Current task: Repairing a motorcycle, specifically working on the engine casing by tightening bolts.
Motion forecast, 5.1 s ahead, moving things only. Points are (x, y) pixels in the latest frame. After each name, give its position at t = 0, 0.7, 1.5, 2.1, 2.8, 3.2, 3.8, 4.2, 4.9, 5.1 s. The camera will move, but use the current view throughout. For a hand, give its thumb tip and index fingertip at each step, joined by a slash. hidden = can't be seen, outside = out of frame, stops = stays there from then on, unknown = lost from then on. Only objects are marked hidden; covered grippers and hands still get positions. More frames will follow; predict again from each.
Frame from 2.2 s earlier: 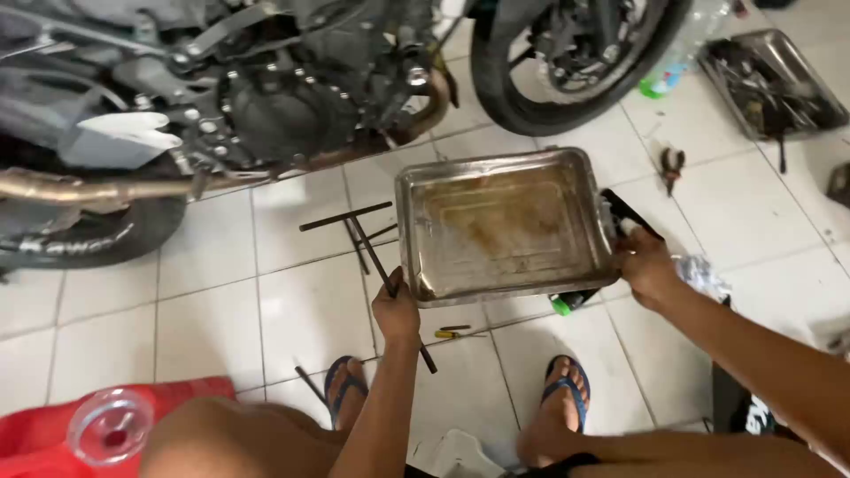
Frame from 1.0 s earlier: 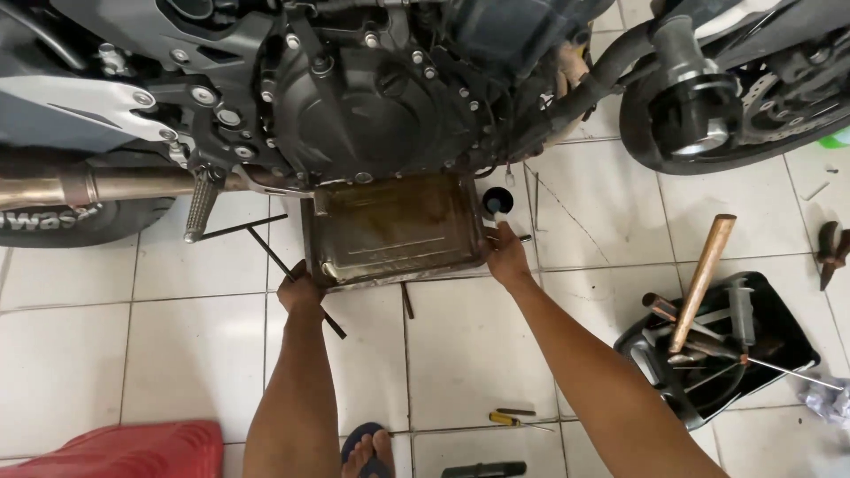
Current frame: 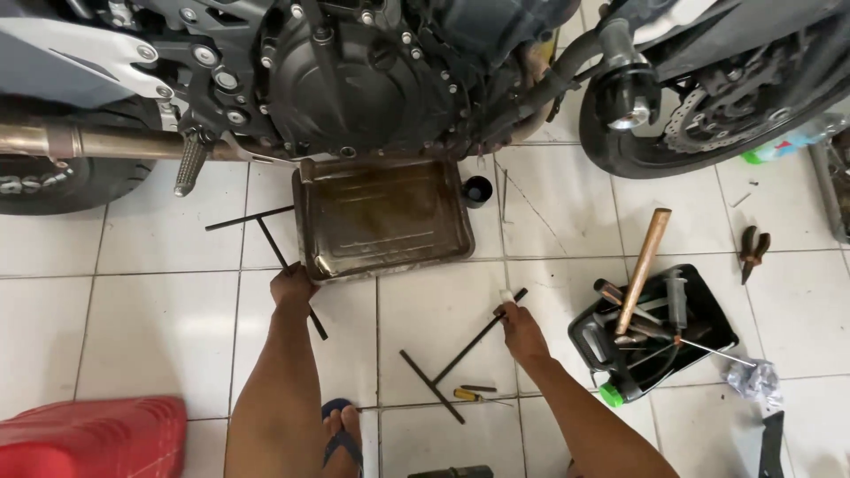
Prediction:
black T-handle socket wrench: (290, 274) (413, 349) (474, 325) (413, 276) (409, 268) (387, 271) (390, 277) (390, 271) (385, 297) (361, 292)
black T-handle socket wrench: (475, 340) (485, 370) stops
left hand: (302, 266)/(301, 262) (426, 355)/(413, 362) (459, 305)/(451, 296) (392, 278)/(397, 267) (393, 268)/(391, 270) (454, 306)/(458, 287) (461, 320)/(443, 331) (444, 319)/(443, 342) (377, 297)/(379, 287) (372, 300)/(373, 279)
right hand: (504, 319)/(499, 314) (555, 347)/(575, 261) (501, 389)/(512, 349) (426, 309)/(434, 278) (425, 312)/(420, 292) (392, 321)/(381, 310) (394, 340)/(396, 307) (399, 341)/(397, 296) (396, 385)/(401, 360) (369, 385)/(371, 353)

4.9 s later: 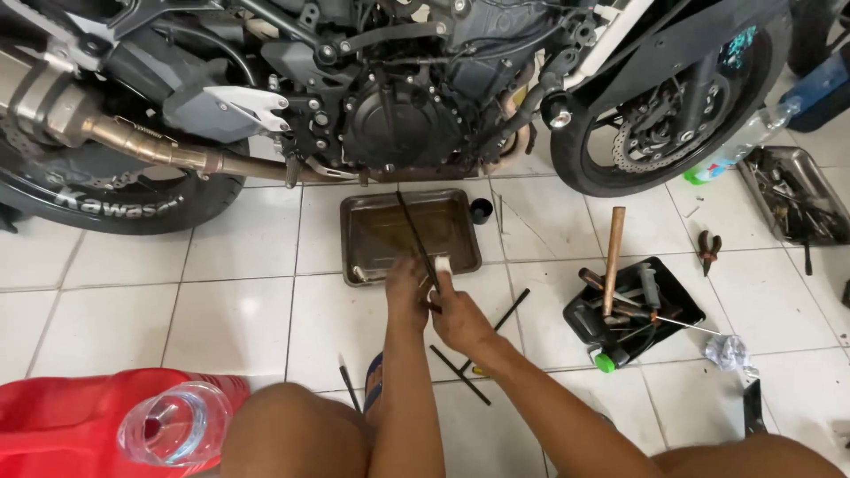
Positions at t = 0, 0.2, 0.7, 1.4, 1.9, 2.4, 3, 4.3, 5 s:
black T-handle socket wrench: (421, 250) (406, 242) (400, 229) (384, 230) (389, 229) (380, 222) (365, 228) (356, 206) (348, 222)
left hand: (415, 252)/(415, 250) (413, 249)/(411, 242) (404, 240)/(400, 229) (405, 253)/(401, 251) (365, 257)/(387, 282) (369, 241)/(382, 233) (345, 238)/(359, 238) (366, 227)/(364, 222) (331, 263)/(340, 247)
right hand: (432, 305)/(434, 290) (414, 298)/(414, 281) (404, 276)/(405, 267) (376, 286)/(382, 264) (390, 290)/(394, 257) (386, 285)/(386, 257) (356, 266)/(378, 248) (356, 273)/(358, 249) (333, 283)/(337, 233)

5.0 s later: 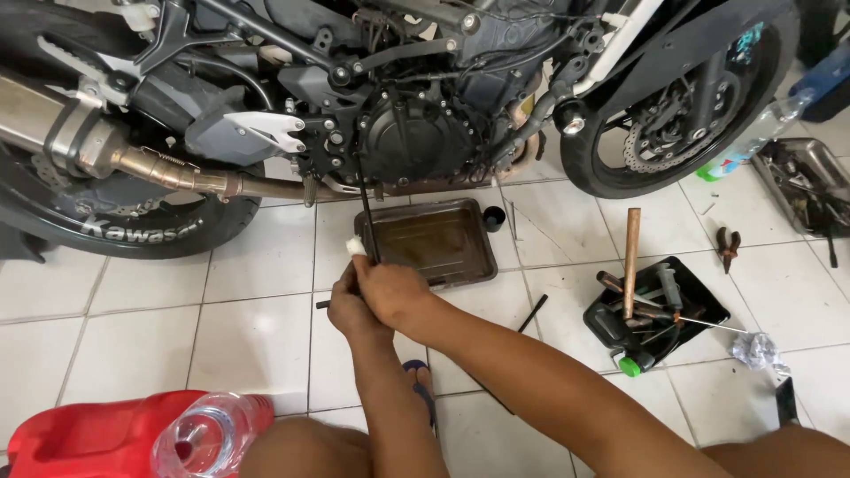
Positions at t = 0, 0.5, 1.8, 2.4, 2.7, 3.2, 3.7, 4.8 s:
black T-handle socket wrench: (371, 232) (384, 195) (383, 203) (401, 162) (399, 159) (405, 178) (445, 160) (447, 162)
left hand: (355, 273)/(362, 258) (380, 251)/(388, 227) (365, 232)/(369, 211) (393, 218)/(398, 194) (407, 189)/(401, 180) (386, 232)/(385, 213) (442, 204)/(446, 184) (437, 213)/(438, 204)
right hand: (359, 293)/(360, 244) (396, 269)/(389, 243) (385, 250)/(384, 229) (418, 234)/(407, 210) (408, 230)/(403, 198) (410, 241)/(406, 219) (461, 240)/(449, 202) (447, 239)/(440, 175)

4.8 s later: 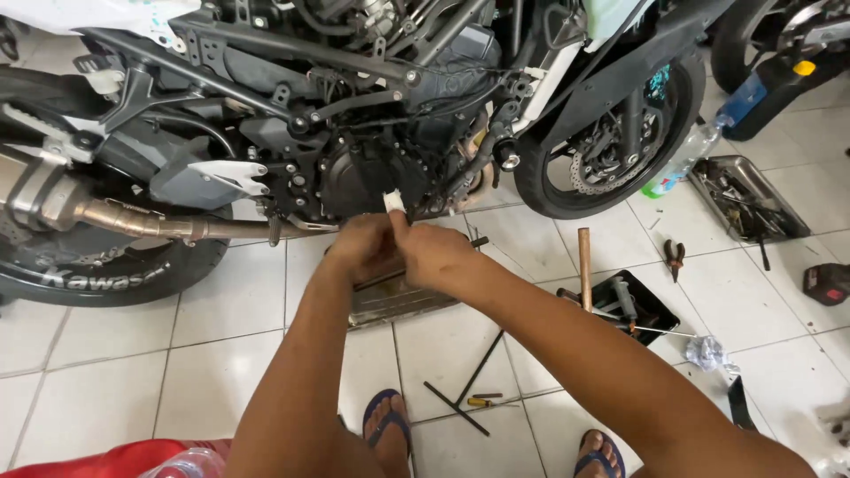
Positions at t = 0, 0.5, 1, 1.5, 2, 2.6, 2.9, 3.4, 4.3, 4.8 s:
black T-handle socket wrench: (406, 202) (399, 215) (400, 208) (401, 204) (404, 211) (400, 211) (403, 221) (449, 355) (444, 367) (444, 367)
left hand: (403, 247)/(403, 239) (407, 216)/(407, 222) (406, 205)/(411, 207) (405, 197)/(406, 205) (411, 195)/(410, 202) (409, 191)/(405, 197) (415, 207)/(410, 212) (367, 191)/(367, 189) (353, 139)/(341, 136) (367, 148)/(348, 143)
right hand: (409, 274)/(399, 216) (422, 216)/(426, 190) (404, 227)/(394, 206) (398, 223)/(391, 207) (401, 223)/(404, 216) (397, 225)/(397, 214) (399, 252)/(403, 220) (467, 381)/(472, 346) (467, 356)/(458, 339) (371, 129)/(370, 130)

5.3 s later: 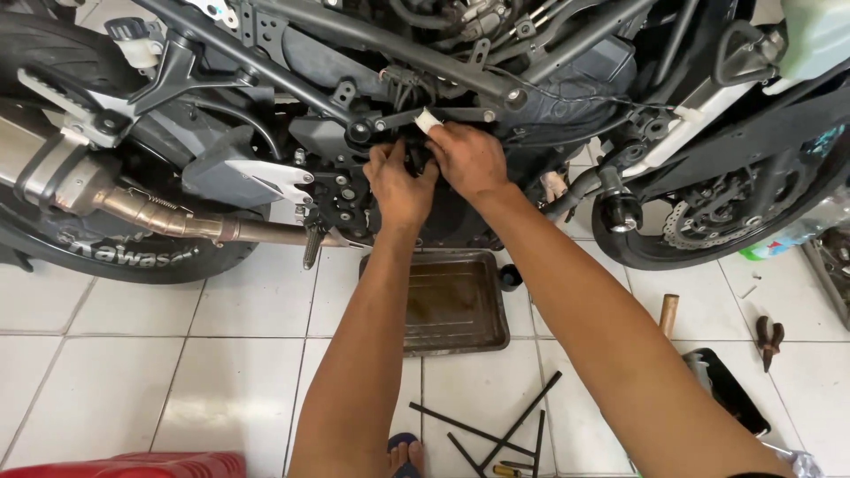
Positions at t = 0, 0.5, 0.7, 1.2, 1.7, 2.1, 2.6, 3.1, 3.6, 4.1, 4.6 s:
left hand: (431, 166)/(408, 148) (421, 151)/(406, 148) (420, 149)/(403, 143) (417, 147)/(405, 141) (416, 147)/(403, 143) (418, 153)/(403, 144) (412, 147)/(401, 141) (411, 138)/(397, 141) stops

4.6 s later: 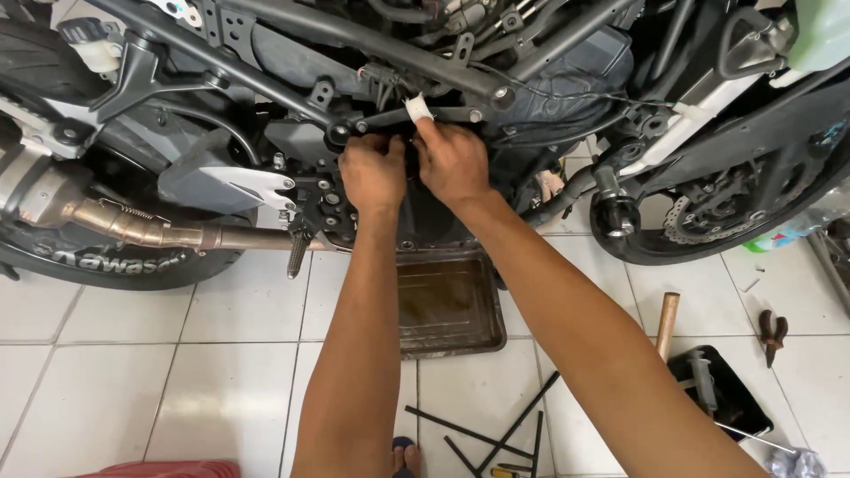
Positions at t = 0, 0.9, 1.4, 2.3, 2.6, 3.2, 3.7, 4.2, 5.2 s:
small yellow screwdriver: (510, 474) (510, 474) (510, 474) (510, 474) outside outside outside outside outside
long screwdriver with dark and orange handle: (713, 421) (713, 421) (713, 421) (713, 421) (713, 421) (713, 421) (713, 421) (707, 430) (611, 336)
left hand: (393, 140)/(383, 144) (393, 140)/(386, 143) (424, 195)/(414, 170) outside outside outside outside (678, 449)/(678, 446) (636, 370)/(622, 357)
right hand: (417, 138)/(420, 138) (420, 137)/(421, 146) (479, 275)/(487, 261) outside outside outside outside (714, 445)/(722, 439) (656, 350)/(646, 338)

